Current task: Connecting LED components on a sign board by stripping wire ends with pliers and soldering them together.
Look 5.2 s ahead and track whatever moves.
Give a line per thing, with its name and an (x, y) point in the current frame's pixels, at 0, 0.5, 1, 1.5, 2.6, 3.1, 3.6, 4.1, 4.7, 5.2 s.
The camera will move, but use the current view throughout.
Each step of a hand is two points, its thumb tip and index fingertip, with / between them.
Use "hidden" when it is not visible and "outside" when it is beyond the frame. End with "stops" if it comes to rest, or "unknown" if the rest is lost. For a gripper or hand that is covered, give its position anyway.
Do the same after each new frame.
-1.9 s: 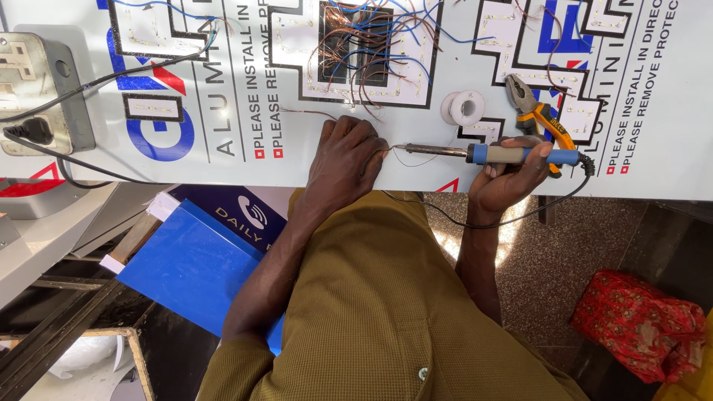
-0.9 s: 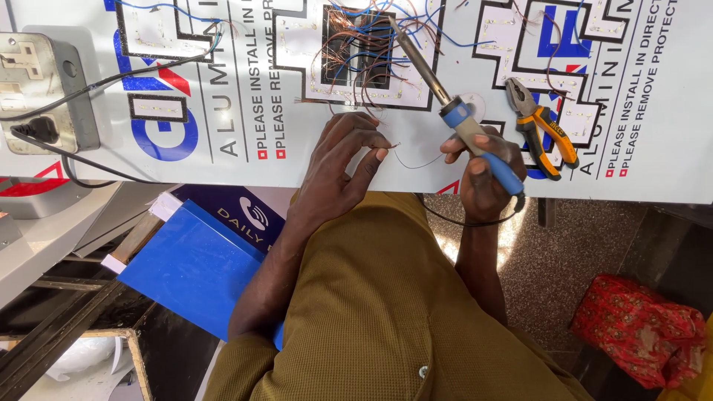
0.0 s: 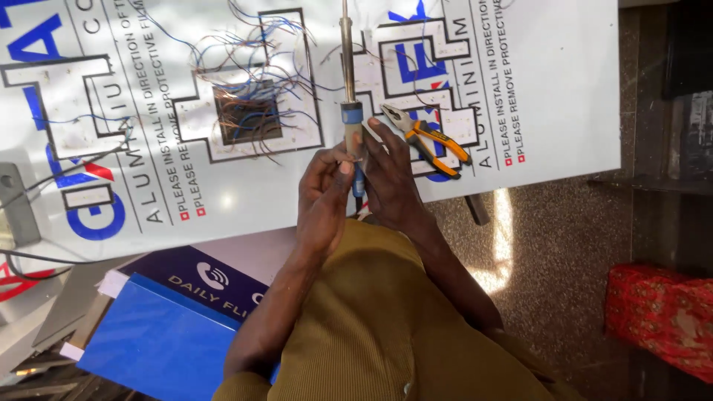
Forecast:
soldering iron with blue and grey handle: (352, 114) (340, 114) (282, 122) (281, 120) (288, 121) (286, 123) (287, 131) (289, 139) (293, 140) (290, 145)
pliers with orange and black handles: (419, 134) (411, 132) (425, 142) (352, 160) (345, 165) (348, 166) (351, 169) (353, 165) (355, 169) (352, 176)
short thin brown wire: (355, 162) (357, 159) (333, 160) (327, 166) hidden hidden hidden hidden hidden hidden
left hand: (345, 163)/(347, 164) (345, 165)/(344, 164) (322, 167)/(323, 162) (318, 175)/(321, 165) (311, 173)/(315, 168) (310, 173)/(316, 166) (306, 182)/(316, 175) (306, 188)/(314, 184) (309, 188)/(316, 185) (312, 194)/(315, 189)
right hand: (365, 165)/(351, 142) (409, 157)/(424, 118) (416, 167)/(396, 139) (337, 190)/(327, 150) (325, 181)/(318, 151) (329, 174)/(325, 153) (327, 181)/(326, 147) (330, 181)/(329, 146) (332, 180)/(332, 153) (329, 187)/(327, 159)

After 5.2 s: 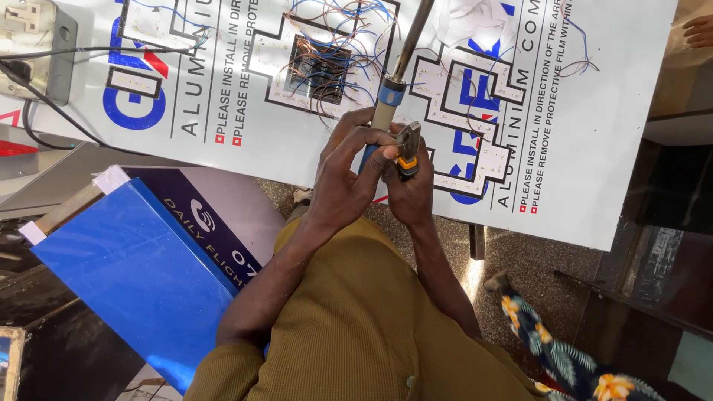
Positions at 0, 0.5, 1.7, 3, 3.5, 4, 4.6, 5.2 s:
soldering iron with blue and grey handle: (391, 92) (416, 112) (436, 149) (427, 103) (454, 106) (480, 131) (481, 135) (472, 109)
pliers with orange and black handles: (408, 156) (419, 164) (417, 206) (424, 167) (436, 162) (448, 180) (453, 179) (454, 164)
short thin brown wire: hidden (414, 165) hidden (425, 151) hidden hidden hidden hidden
left hand: (389, 145)/(393, 142) (404, 159)/(411, 157) (408, 186)/(413, 189) (417, 150)/(421, 145) (440, 145)/(442, 143) (455, 166)/(457, 167) (461, 165)/(456, 170) (462, 146)/(457, 147)
right hand: (389, 154)/(393, 130) (396, 164)/(423, 135) (391, 195)/(409, 171) (403, 158)/(417, 146) (416, 155)/(426, 138) (425, 178)/(449, 154) (425, 177)/(457, 160) (430, 152)/(447, 145)

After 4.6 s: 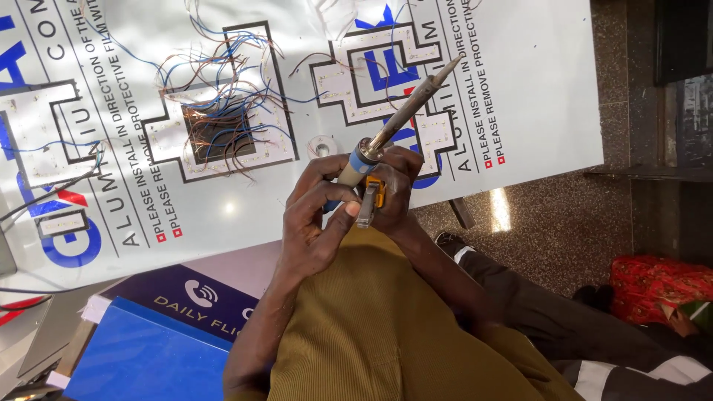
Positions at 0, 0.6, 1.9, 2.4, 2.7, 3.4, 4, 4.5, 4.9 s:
soldering iron with blue and grey handle: (363, 158) (348, 131) (384, 116) (395, 121) (410, 131) (401, 131) (403, 131) (403, 138) (401, 128)
pliers with orange and black handles: (372, 197) (366, 178) (443, 140) stops
left hand: (354, 199)/(355, 203) (356, 172)/(352, 174) (390, 155)/(387, 156) (393, 161)/(393, 161) (403, 170)/(403, 170) (398, 168)/(396, 169) (398, 168)/(399, 168) (400, 173)/(403, 173) (400, 168)/(400, 168)
right hand: (344, 207)/(372, 172) (345, 173)/(358, 160) (425, 149)/(424, 138) (404, 162)/(394, 161) (405, 168)/(398, 170) (410, 177)/(406, 170) (409, 173)/(408, 168) (404, 174)/(400, 176) (416, 172)/(412, 164)

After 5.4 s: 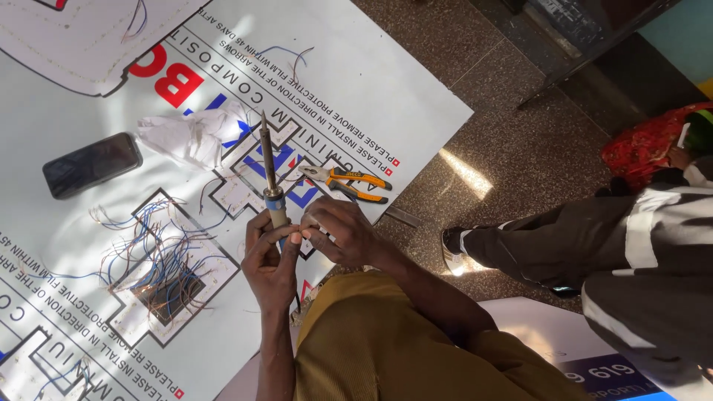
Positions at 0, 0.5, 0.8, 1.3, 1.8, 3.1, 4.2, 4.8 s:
soldering iron with blue and grey handle: (275, 200) (279, 204) (280, 208) (283, 207) (278, 205) (283, 207) (258, 221) (250, 227)
short thin brown wire: hidden hidden hidden hidden hidden (309, 234) (288, 242) (281, 252)
left hand: (297, 233)/(295, 230) (302, 234)/(299, 230) (301, 236)/(301, 234) (301, 233)/(302, 232) (300, 233)/(299, 231) (301, 236)/(303, 234) (281, 244)/(283, 240) (270, 255)/(274, 253)
right hand: (304, 227)/(305, 231) (310, 224)/(308, 228) (311, 232)/(308, 232) (316, 226)/(308, 233) (313, 228)/(307, 232) (313, 229)/(310, 226) (294, 242)/(293, 239) (293, 245)/(291, 246)

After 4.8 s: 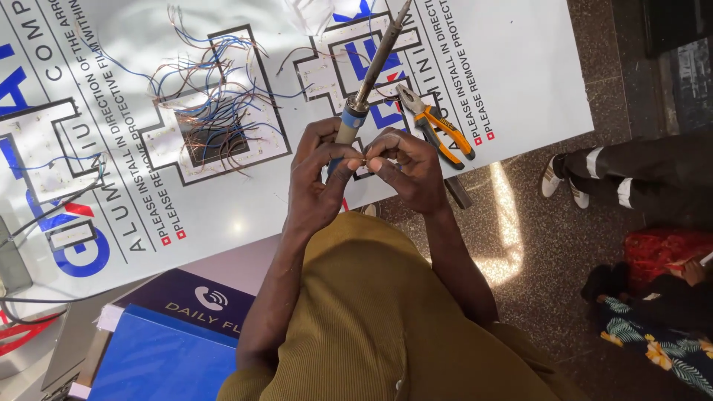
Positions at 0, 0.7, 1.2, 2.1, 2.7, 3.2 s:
soldering iron with blue and grey handle: (353, 115) (395, 121) (372, 110) (358, 99) (332, 96) (299, 89)
short thin brown wire: (363, 159) hidden hidden (367, 143) (347, 138) (324, 129)
left hand: (357, 155)/(361, 155) (389, 158)/(394, 160) (368, 149)/(375, 151) (361, 139)/(364, 140) (336, 136)/(342, 138) (314, 130)/(318, 128)
right hand: (374, 159)/(370, 159) (396, 165)/(393, 172) (390, 153)/(384, 154) (367, 151)/(369, 146) (353, 155)/(353, 141) (347, 165)/(339, 150)

